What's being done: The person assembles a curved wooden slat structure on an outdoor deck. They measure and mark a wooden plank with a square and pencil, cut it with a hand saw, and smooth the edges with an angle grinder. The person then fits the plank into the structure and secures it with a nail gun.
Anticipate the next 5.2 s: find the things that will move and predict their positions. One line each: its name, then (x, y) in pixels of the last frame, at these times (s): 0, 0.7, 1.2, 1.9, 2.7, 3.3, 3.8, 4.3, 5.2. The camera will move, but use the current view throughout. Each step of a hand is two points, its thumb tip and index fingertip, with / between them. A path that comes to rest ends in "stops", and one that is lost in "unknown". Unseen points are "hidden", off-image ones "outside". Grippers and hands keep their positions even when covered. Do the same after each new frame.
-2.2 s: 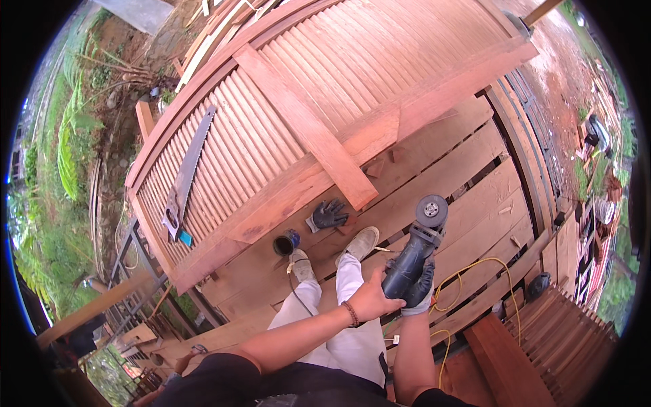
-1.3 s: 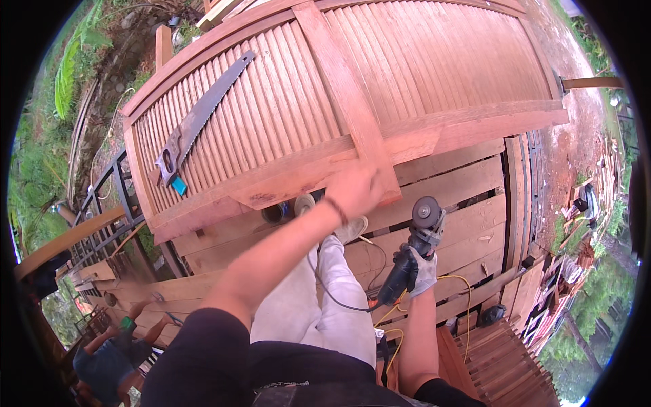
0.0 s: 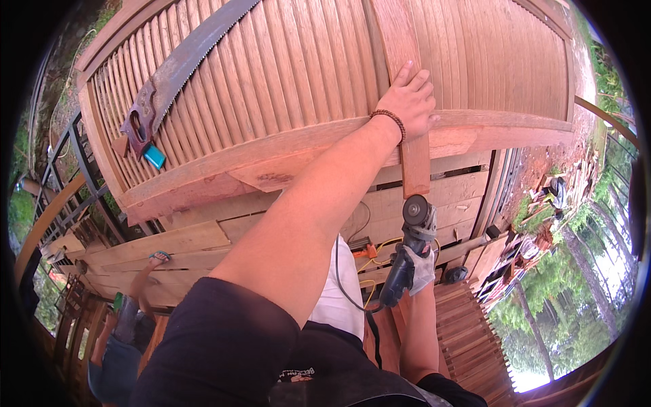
black angle grinder: (409, 250) (409, 248) (411, 247) (422, 230) (433, 270) (454, 268) (448, 232) (446, 219) (452, 204)
reddish wooden plank: (405, 66) (405, 62) (404, 63) (399, 56) (377, 55) (345, 152) (349, 154) (345, 160) (342, 159)
left hand: (437, 116)/(423, 103) (436, 116)/(424, 104) (435, 118)/(423, 104) (434, 118)/(424, 104) (408, 52)/(350, 20) (354, 174)/(354, 134) (380, 164)/(381, 124) (383, 167)/(385, 128) (383, 170)/(384, 130)
right hand: (403, 247)/(408, 239) (404, 244)/(409, 238) (405, 243)/(412, 237) (416, 222)/(423, 220) (412, 246)/(418, 243) (424, 236)/(431, 231) (423, 202)/(431, 197) (423, 197)/(433, 192) (432, 186)/(439, 184)

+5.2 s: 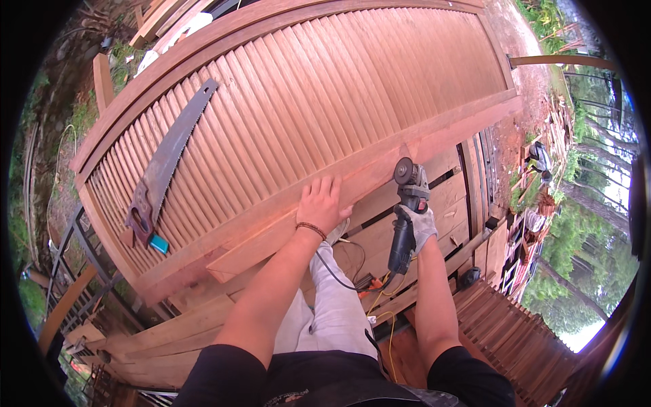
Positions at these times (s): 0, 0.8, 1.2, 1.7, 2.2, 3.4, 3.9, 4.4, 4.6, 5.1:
black angle grinder: (407, 216) (415, 191) (425, 239) (397, 223) (395, 183) stops
reddish wooden plank: (309, 212) (311, 211) (323, 200) (323, 200) (323, 200) (323, 200) (323, 200) (318, 196) (308, 190) (314, 193)
hand saw with wooden handle: (165, 163) (165, 163) (165, 163) (165, 163) (165, 163) (156, 161) (187, 167) (434, 234) (423, 245) (393, 225)
left hand: (349, 209)/(338, 176) (348, 210)/(337, 177) (375, 262)/(360, 234) (365, 259)/(360, 234) (330, 280)/(331, 267) (148, 192)/(131, 183) (192, 215)/(189, 199) (336, 201)/(326, 170) (318, 204)/(315, 169) (363, 184)/(354, 150)
right hand: (398, 207)/(405, 203) (404, 179)/(410, 177) (410, 226)/(391, 224) (357, 226)/(363, 226) (378, 180)/(382, 186) (371, 258)/(374, 255) (291, 294)/(304, 272) (396, 281)/(409, 275) (381, 293)/(391, 286) (367, 275)/(376, 269)

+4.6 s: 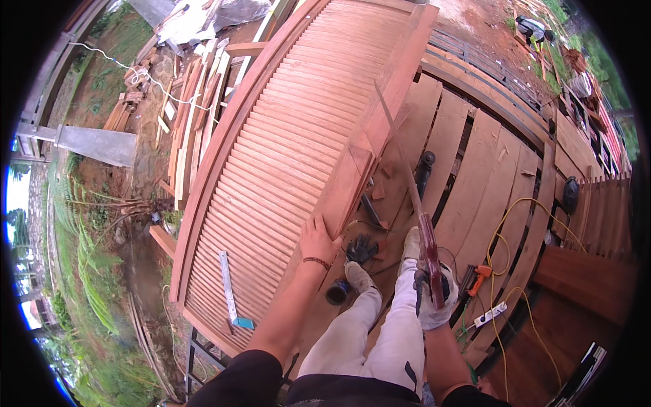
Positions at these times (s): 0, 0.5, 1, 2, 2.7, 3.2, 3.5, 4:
reddish wooden plank: (323, 232) (326, 231) (330, 223) (332, 225) (333, 223) (330, 226) (337, 224) (337, 223)
hand saw with wooden handle: (419, 209) (387, 212) (390, 234) (387, 240) (375, 191) (383, 227) (371, 169) (371, 171)
left hand: (340, 237)/(318, 214) (361, 198)/(332, 180) (359, 192)/(332, 178) (360, 191)/(333, 175) (362, 192)/(335, 176) (359, 195)/(332, 178) (364, 192)/(339, 175) (365, 192)/(339, 175)
right hand: (416, 279)/(424, 266) (400, 269)/(404, 259) (401, 293)/(405, 284) (398, 286)/(401, 282) (388, 247)/(391, 241) (393, 280)/(396, 274) (383, 225)/(383, 221) (384, 231)/(386, 226)

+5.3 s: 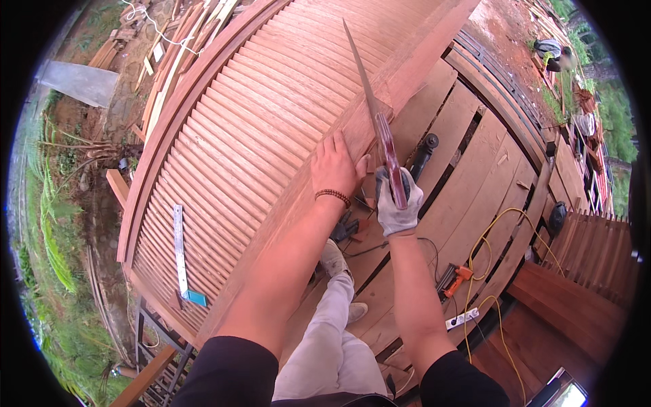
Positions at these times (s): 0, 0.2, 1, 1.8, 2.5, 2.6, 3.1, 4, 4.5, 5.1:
reddish wooden plank: (323, 192) (312, 196) hidden (319, 194) (316, 201) (324, 197) (319, 195) stops
hand saw with wooden handle: (378, 120) (389, 222) (377, 161) (374, 119) (384, 194) (379, 121) (376, 137) (378, 160) (377, 179) (378, 152)
right hand: (384, 192)/(386, 186) (394, 279)/(394, 274) (385, 227)/(388, 221) (381, 190)/(383, 184) (390, 262)/(391, 259) (382, 197)/(384, 194) (383, 213)/(385, 208) (383, 235)/(386, 229) (386, 241)/(388, 237) (386, 221)/(388, 216)

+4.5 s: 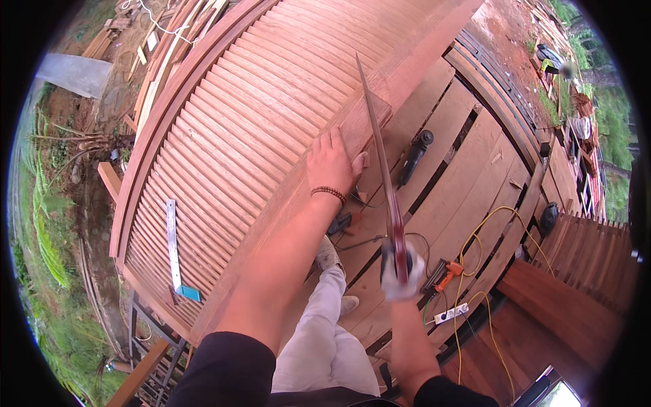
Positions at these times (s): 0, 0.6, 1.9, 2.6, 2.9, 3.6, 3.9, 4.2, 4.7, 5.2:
reddish wooden plank: (318, 189) (323, 189) (324, 192) (327, 189) (322, 190) (306, 181) (317, 179) (314, 181) (322, 180) (320, 181)
hand saw with wooden handle: (387, 178) (391, 151) (389, 174) (390, 128) (387, 160) (368, 197) (376, 134) (377, 183) (383, 130) (380, 129)
left hand: (364, 156)/(338, 128) (370, 158)/(344, 128) (368, 157)/(343, 128) (371, 159)/(346, 130) (366, 157)/(339, 128) (345, 156)/(321, 127) (354, 159)/(333, 126) (352, 156)/(328, 126) (363, 160)/(338, 128) (361, 157)/(336, 127)
right hand: (391, 241)/(392, 237) (392, 221)/(394, 217) (391, 246)/(392, 243) (389, 193)/(391, 189) (388, 229)/(391, 225) (368, 270)/(378, 266) (368, 199)/(378, 194) (375, 252)/(383, 249) (380, 192)/(386, 187) (377, 189)/(381, 186)

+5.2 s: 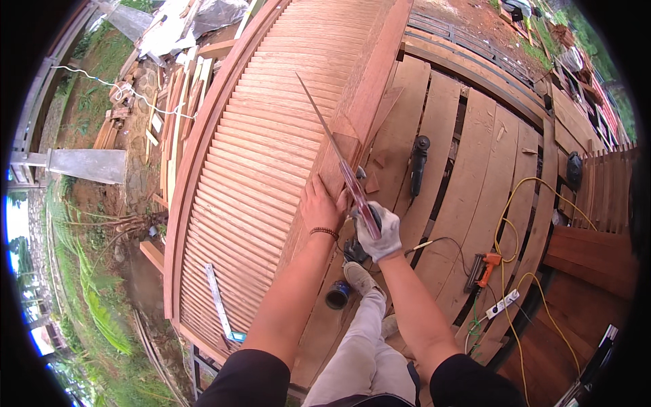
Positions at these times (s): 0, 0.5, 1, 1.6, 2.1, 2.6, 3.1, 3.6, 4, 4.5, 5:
reddish wooden plank: (315, 224) (313, 226) (316, 228) (294, 253) (248, 221) (269, 191) (264, 189) (262, 187) stops
hand saw with wooden handle: (344, 165) (356, 202) (383, 242) (447, 259) (425, 254) (381, 253) (380, 253) (355, 250) (354, 278) (345, 269) (328, 236)
left hand: (344, 192)/(314, 174) (341, 196)/(312, 179) (343, 195)/(313, 179) (312, 239)/(284, 227) (214, 198)/(205, 216) (239, 170)/(229, 193) (246, 171)/(221, 177) (298, 176)/(293, 176) stops
right hand: (360, 217)/(361, 213) (379, 262)/(381, 258) (398, 309)/(401, 305) (449, 312)/(450, 310) (436, 325)/(441, 318) (405, 326)/(412, 319) (402, 322)/(406, 316) (377, 317)/(380, 310) (368, 339)/(373, 336) (359, 326)/(364, 324) (342, 289)/(343, 286)

